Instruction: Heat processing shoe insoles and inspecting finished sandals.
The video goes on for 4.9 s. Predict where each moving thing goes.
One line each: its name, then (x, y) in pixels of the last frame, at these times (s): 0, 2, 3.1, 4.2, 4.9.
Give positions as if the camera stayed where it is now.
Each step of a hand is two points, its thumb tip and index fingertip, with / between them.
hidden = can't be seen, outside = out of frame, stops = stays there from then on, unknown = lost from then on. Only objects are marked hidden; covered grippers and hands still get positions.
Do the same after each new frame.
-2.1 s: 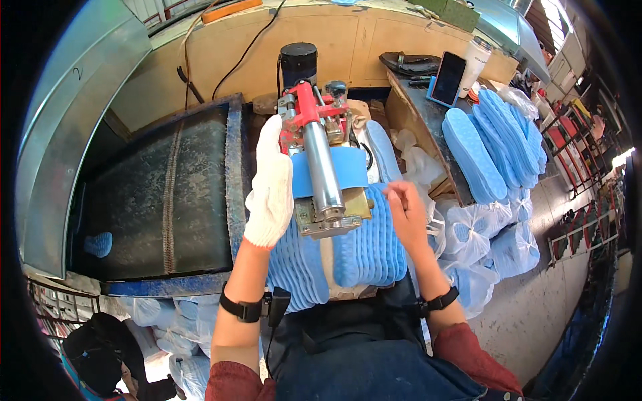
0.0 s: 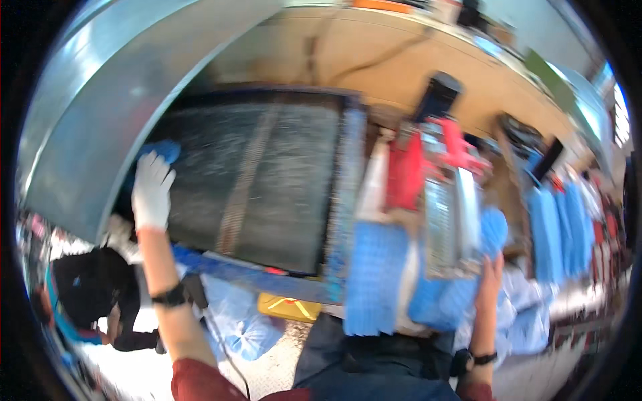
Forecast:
blue foam insole: (157, 154) (148, 164) stops
blue foam insole: (492, 233) (181, 132) (169, 130) stops
blue foam insole: hidden hidden (455, 217) (341, 248) (207, 126)
left hand: (155, 172)/(164, 157) (157, 125)/(175, 121) (456, 189)/(446, 146) (325, 213)/(338, 200) (246, 216)/(282, 207)
right hand: (485, 260)/(491, 250) (461, 272)/(459, 263) (482, 241)/(490, 218) (433, 267)/(437, 255) (457, 263)/(455, 251)

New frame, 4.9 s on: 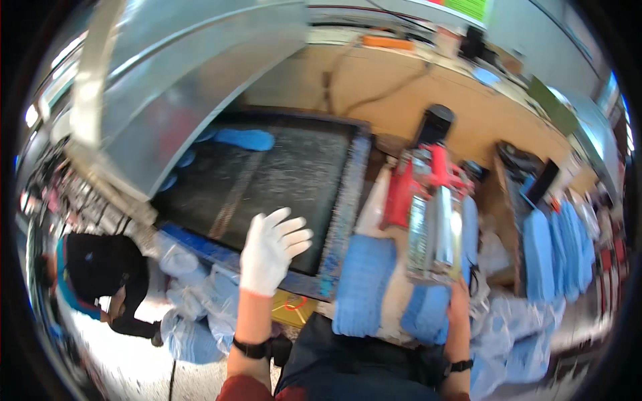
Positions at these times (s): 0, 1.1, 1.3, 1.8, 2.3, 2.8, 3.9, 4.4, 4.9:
blue foam insole: hidden (430, 235) (432, 237) (370, 302) (229, 216) (222, 208) stops
blue foam insole: hidden hidden hidden hidden hidden hidden (461, 231) (445, 230) (409, 240)
left hand: (257, 214)/(287, 211) (397, 216)/(401, 195) (395, 224)/(397, 207) (351, 270)/(378, 279) (201, 207)/(217, 204) (235, 261)/(230, 240) (337, 261)/(342, 231) (416, 198)/(413, 177) (379, 238)/(393, 231)
right hand: (447, 279)/(447, 269) (464, 274)/(464, 267) (446, 283)/(444, 277) (380, 291)/(395, 268) (372, 292)/(397, 269) (432, 286)/(433, 275) (482, 262)/(483, 231) (465, 266)/(471, 261) (425, 280)/(431, 268)

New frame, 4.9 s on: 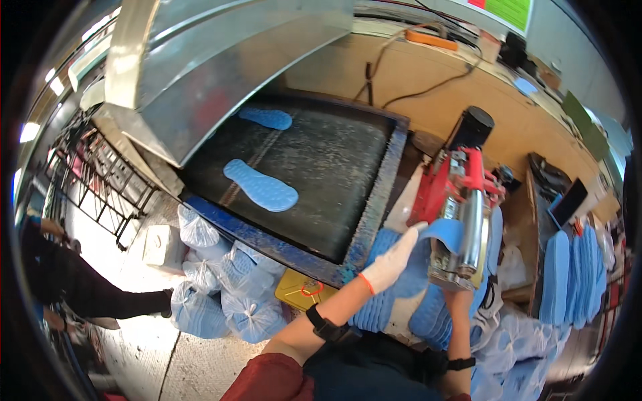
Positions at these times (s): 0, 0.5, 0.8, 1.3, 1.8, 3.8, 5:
blue foam insole: (437, 239) (343, 218) (291, 157) (264, 155) stops
blue foam insole: hidden hidden hidden hidden (487, 238) (320, 144) (299, 143)
blue foam insole: hidden hidden hidden hidden hidden (413, 293) (490, 234)
left hand: (410, 232)/(424, 227) (314, 199)/(340, 193) (286, 165)/(264, 144) (295, 173)/(292, 162) (352, 243)/(362, 230) (322, 143)/(297, 128) (397, 228)/(391, 196)
right hand: (445, 283)/(452, 272) (448, 285)/(456, 274) (448, 289)/(457, 277) (464, 285)/(468, 273) (500, 263)/(502, 244) (421, 283)/(430, 271) (502, 257)/(497, 236)

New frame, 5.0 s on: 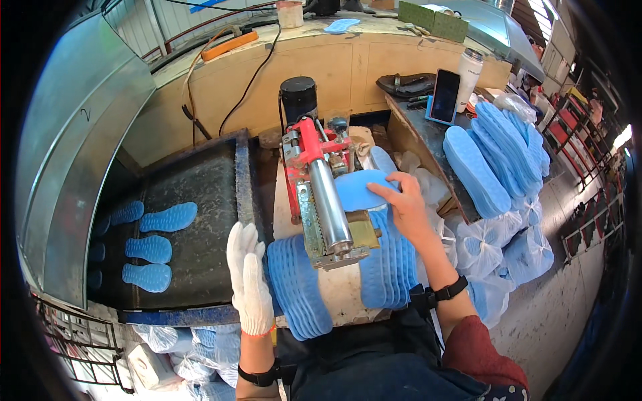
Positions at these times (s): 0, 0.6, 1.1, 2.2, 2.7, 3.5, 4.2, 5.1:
blue foam insole: (363, 189) (352, 192) (312, 224) (153, 188) stops
blue foam insole: hidden hidden hidden hidden hidden (389, 195) (342, 213) (326, 289)
left hand: (248, 255)/(236, 226) (294, 185)/(288, 160) (291, 227)/(307, 214) (218, 219)/(226, 212) (252, 270)/(217, 251) (238, 271)/(224, 256) (252, 212)/(261, 180) (266, 273)/(303, 264)
right hand: (399, 196)/(376, 183) (391, 228)/(399, 205) (377, 251)/(377, 232) (383, 252)/(382, 236) (365, 255)/(373, 226) (407, 223)/(402, 203) (408, 217)/(402, 217) (342, 269)/(336, 259)

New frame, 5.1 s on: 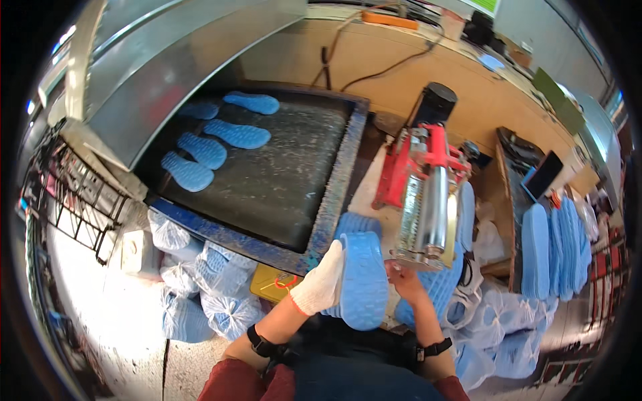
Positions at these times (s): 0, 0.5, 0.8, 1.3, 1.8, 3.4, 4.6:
blue foam insole: (362, 280) (270, 198) (239, 190) stops
blue foam insole: hidden (365, 267) (400, 285) (479, 253) (456, 221) (307, 190) (264, 164)
left hand: (336, 238)/(370, 248) (243, 187)/(258, 184) (242, 205)/(228, 190) (266, 227)/(261, 196) (385, 197)/(386, 168) (279, 170)/(300, 164) (338, 224)/(342, 203)
right hand: (386, 270)/(385, 258) (358, 272)/(376, 247) (418, 256)/(414, 246) (508, 253)/(493, 262) (476, 203)/(467, 222) (424, 277)/(435, 264) (462, 237)/(461, 217)

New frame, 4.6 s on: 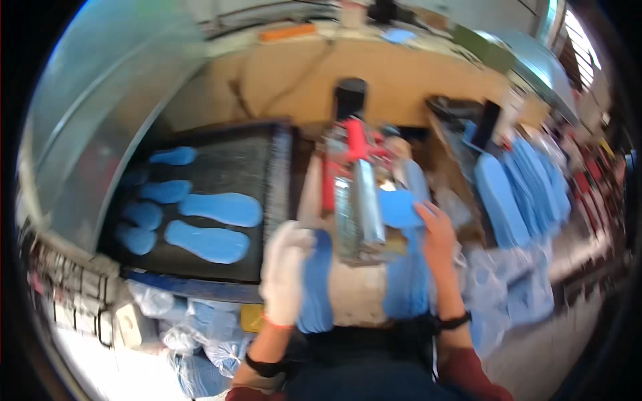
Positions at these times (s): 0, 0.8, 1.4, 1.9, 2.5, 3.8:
blue foam insole: (399, 209) (347, 217) (270, 282) (225, 166) (239, 174) (239, 174)
blue foam insole with stain: hidden hidden hidden (339, 272) (340, 279) (329, 212)
left hand: (291, 247)/(293, 225) (346, 205)/(346, 186) (288, 233)/(325, 233) (222, 153)/(229, 156) (338, 275)/(323, 264) (331, 201)/(330, 183)
right hand: (428, 221)/(421, 203) (418, 252)/(416, 248) (341, 280)/(343, 258) (332, 286)/(354, 251) (361, 292)/(353, 273) (394, 282)/(390, 270)

